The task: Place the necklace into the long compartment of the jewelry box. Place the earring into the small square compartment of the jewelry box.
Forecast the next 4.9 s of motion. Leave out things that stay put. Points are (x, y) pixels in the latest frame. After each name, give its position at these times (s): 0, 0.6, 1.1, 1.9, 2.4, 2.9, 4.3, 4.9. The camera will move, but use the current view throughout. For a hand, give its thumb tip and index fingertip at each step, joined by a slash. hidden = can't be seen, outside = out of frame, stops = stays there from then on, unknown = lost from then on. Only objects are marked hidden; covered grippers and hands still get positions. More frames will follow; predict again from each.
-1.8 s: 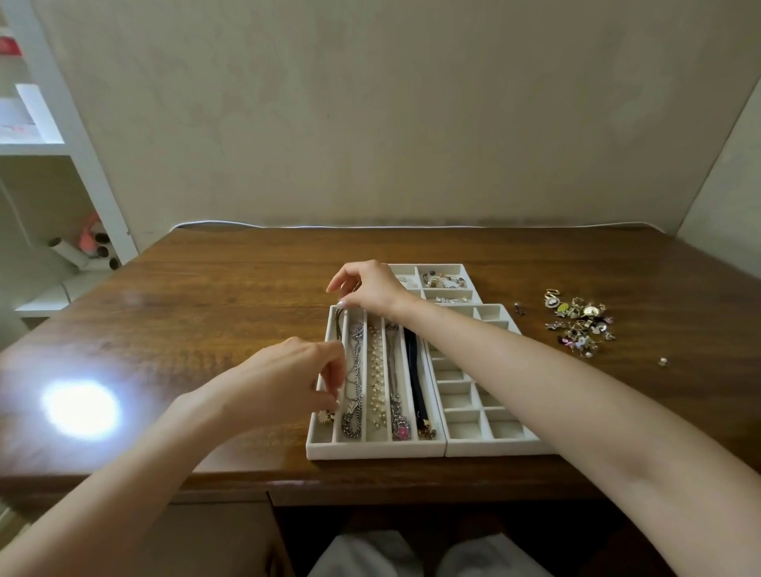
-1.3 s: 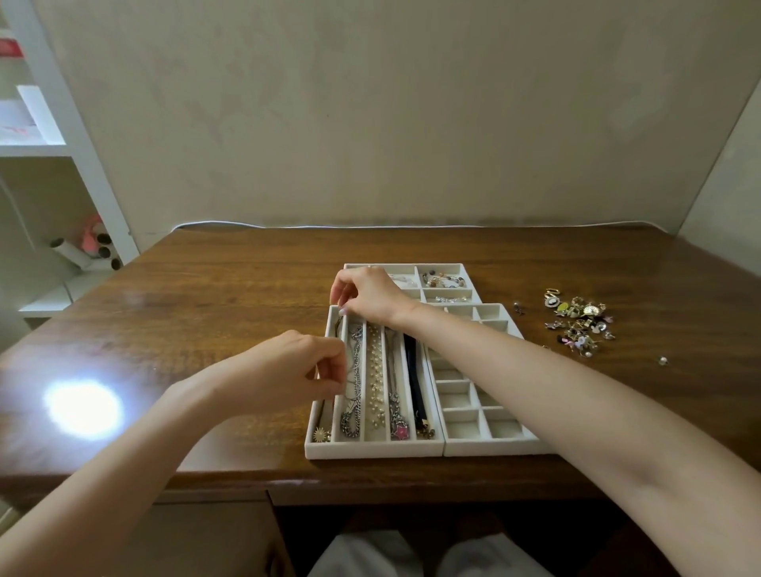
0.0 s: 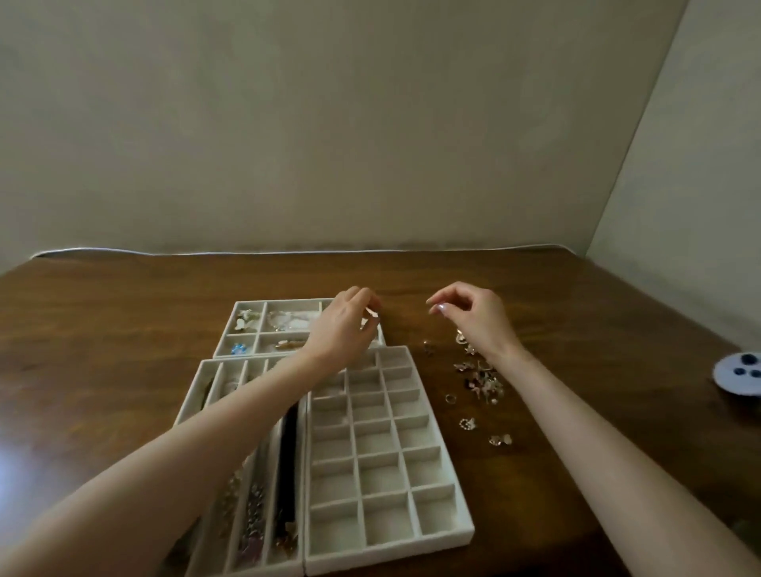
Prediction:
black and white oval earring: (461, 338) (461, 338) (461, 335) (398, 340) (326, 359) (319, 367) hidden hidden
left hand: (375, 316)/(379, 310) (377, 330)/(380, 330) (375, 332)/(379, 332) (397, 342)/(395, 327) (330, 356)/(334, 350) (327, 357)/(328, 351) (392, 335)/(398, 331) (390, 335)/(398, 330)
right hand: (439, 303)/(429, 303) (469, 313)/(454, 310) (458, 340)/(457, 333) (405, 342)/(400, 330) (433, 318)/(425, 317) (439, 314)/(431, 313) (516, 333)/(501, 324) (483, 350)/(483, 342)

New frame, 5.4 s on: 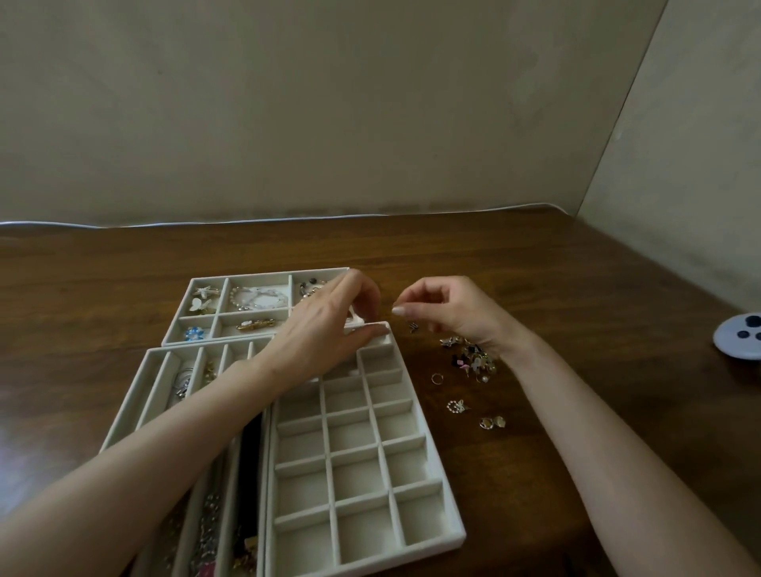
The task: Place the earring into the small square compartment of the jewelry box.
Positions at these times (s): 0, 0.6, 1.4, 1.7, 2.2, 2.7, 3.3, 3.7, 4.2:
black and white oval earring: (395, 310) (343, 290) (307, 347) stops
small silver earring: (414, 327) (414, 327) (414, 327) (414, 327) (410, 326) (395, 313) (379, 318) (346, 316) (330, 340)
left hand: (385, 329)/(377, 302) (338, 290)/(343, 284) (313, 349)/(313, 342) (313, 338)/(316, 331) (330, 279)/(331, 276) (396, 331)/(379, 301) (393, 328)/(376, 307) (353, 309)/(355, 300) (335, 332)/(340, 329)
right hand: (396, 312)/(395, 309) (395, 297)/(393, 304) (413, 288)/(410, 297) (421, 302)/(416, 297) (413, 325)/(402, 319) (395, 309)/(395, 305) (379, 318)/(387, 317) (408, 279)/(402, 290) (418, 272)/(411, 285)

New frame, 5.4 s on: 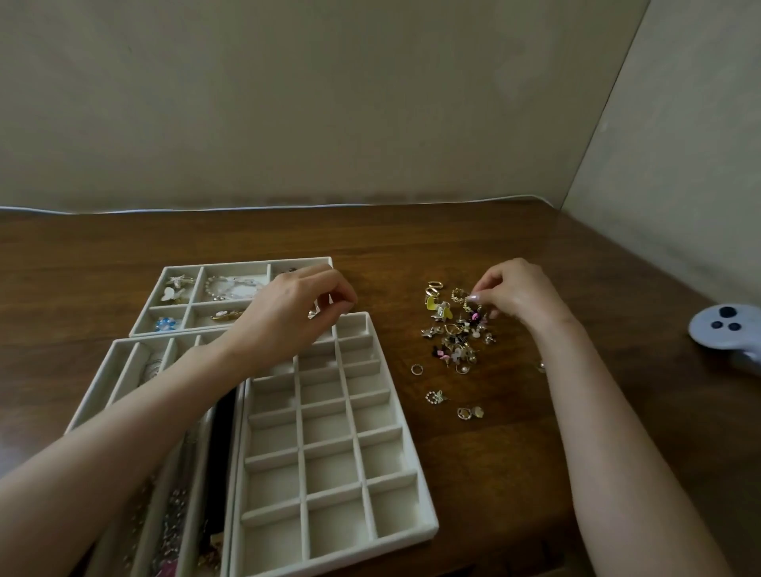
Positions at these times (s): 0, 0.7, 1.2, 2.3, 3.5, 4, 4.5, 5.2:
small silver earring: hidden hidden (457, 342) (329, 330) hidden hidden hidden hidden
small pink and gold earring: hidden hidden hidden hidden (416, 298) (376, 311) (353, 330) (347, 334)
small pink and gold earring: hidden hidden hidden hidden hidden hidden (435, 309) (356, 316)
left hand: (348, 303)/(355, 300) (354, 309)/(362, 308) (360, 304)/(369, 299) (336, 325)/(329, 314) (368, 318)/(371, 310) (379, 320)/(368, 305) (358, 328)/(355, 323) (343, 301)/(342, 296)
right hand: (469, 297)/(469, 297) (479, 334)/(454, 325) (457, 343)/(453, 340) (409, 274)/(401, 272) (415, 293)/(416, 292) (375, 301)/(375, 301) (430, 303)/(435, 298) (358, 305)/(359, 304)

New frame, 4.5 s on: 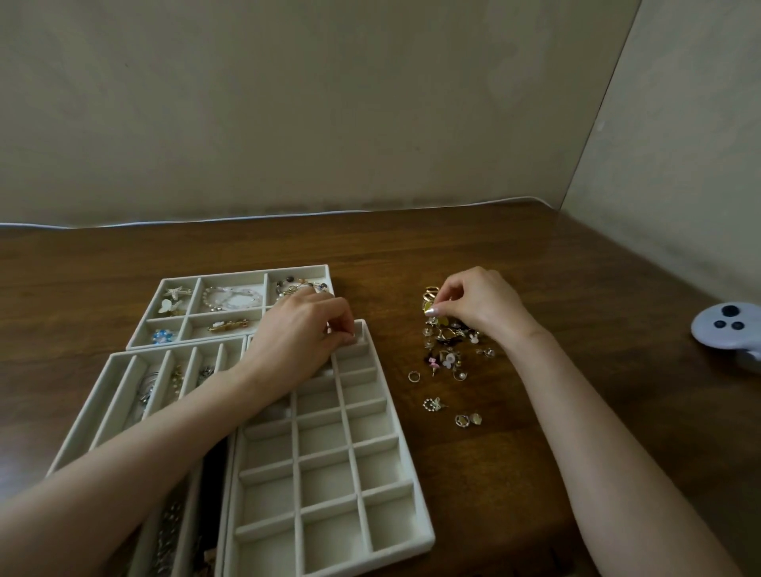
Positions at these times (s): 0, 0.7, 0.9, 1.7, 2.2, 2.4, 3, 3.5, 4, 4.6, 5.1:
small pink and gold earring: (432, 314) (352, 324) (349, 341) stops
yellow earring: hidden hidden hidden (438, 323) (366, 331) (366, 346) (354, 360) stops
yellow earring: (428, 309) (428, 309) (428, 309) (428, 309) (428, 309) (428, 309) (424, 309) (396, 301) (377, 332) (357, 362) (363, 362)
left hand: (354, 336)/(351, 331) (338, 309)/(337, 304) (335, 307)/(336, 303) (341, 309)/(343, 306) (378, 330)/(365, 322) (376, 341)/(366, 337) (371, 352)/(360, 348) (369, 332)/(364, 318) (379, 328)/(371, 328) (369, 361)/(357, 353) (385, 335)/(373, 327)
right hand: (427, 308)/(432, 303) (353, 313)/(354, 311) (374, 292)/(374, 280) (438, 328)/(432, 320) (372, 324)/(366, 315) (419, 287)/(414, 279) (423, 305)/(422, 299) (401, 299)/(395, 288) (376, 320)/(373, 315) (423, 265)/(418, 269) (437, 267)/(433, 267)

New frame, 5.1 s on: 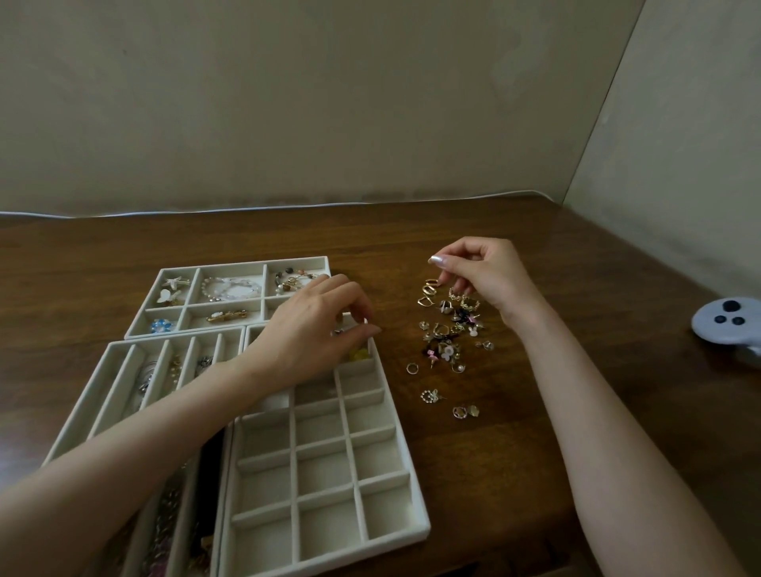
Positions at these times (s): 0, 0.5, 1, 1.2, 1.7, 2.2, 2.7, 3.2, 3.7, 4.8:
black and pink bow earring: (430, 353) (439, 356) (402, 321) (359, 322) (312, 354) (316, 358) (313, 358) stops
black and pink bow earring: (460, 316) (460, 316) (461, 314) (447, 305) (403, 304) (400, 305) (399, 300) (367, 306) (307, 354) (304, 356)
left hand: (384, 326)/(372, 318) (454, 360)/(435, 333) (395, 318)/(398, 309) (357, 319)/(357, 309) (311, 349)/(319, 333) (315, 349)/(320, 340) (315, 356)/(315, 345) (369, 321)/(356, 297) (333, 347)/(321, 335) (353, 312)/(345, 310)
right hand: (437, 260)/(434, 260) (472, 291)/(472, 291) (467, 313)/(470, 313) (454, 298)/(456, 298) (413, 293)/(413, 295) (405, 292)/(405, 295) (405, 288)/(403, 292) (376, 297)/(374, 302) (386, 283)/(382, 289) (424, 295)/(422, 296)

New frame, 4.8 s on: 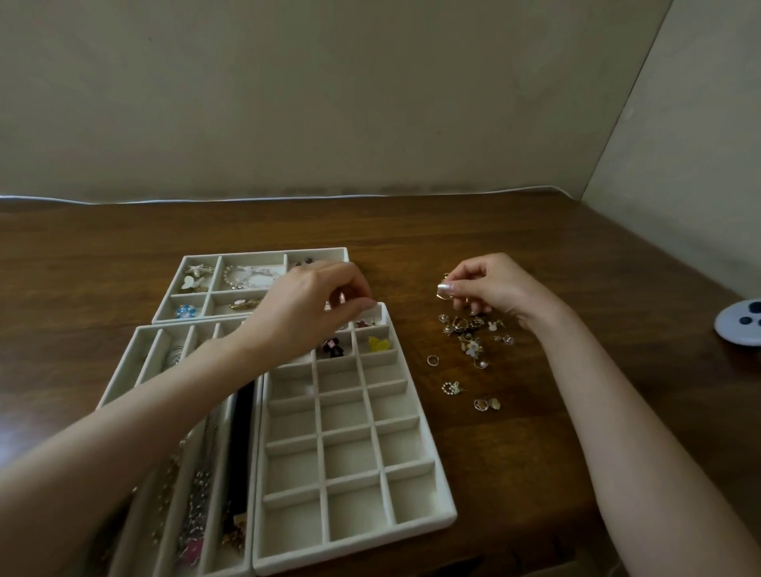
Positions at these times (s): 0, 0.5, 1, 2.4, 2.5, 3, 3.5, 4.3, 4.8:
white flower earring: (473, 347) (477, 349) (444, 337) (287, 339) (289, 346) (287, 352) (284, 358) (284, 358) hidden
white flower earring: (493, 325) (493, 325) (493, 325) (430, 289) (427, 288) (370, 305) (340, 307) (294, 350) hidden
left hand: (377, 302)/(369, 301) (490, 345)/(480, 324) (453, 336)/(439, 324) (297, 355)/(302, 337) (297, 360)/(302, 337) (380, 318)/(364, 294) (337, 318)/(331, 312) (318, 292)/(314, 288) (407, 308)/(406, 295)
right hand: (445, 289)/(443, 289) (456, 268)/(458, 274) (463, 263)/(463, 269) (434, 285)/(427, 283) (426, 286)/(421, 283) (372, 300)/(368, 288) (380, 296)/(368, 288) (426, 265)/(417, 264) (461, 261)/(455, 257)

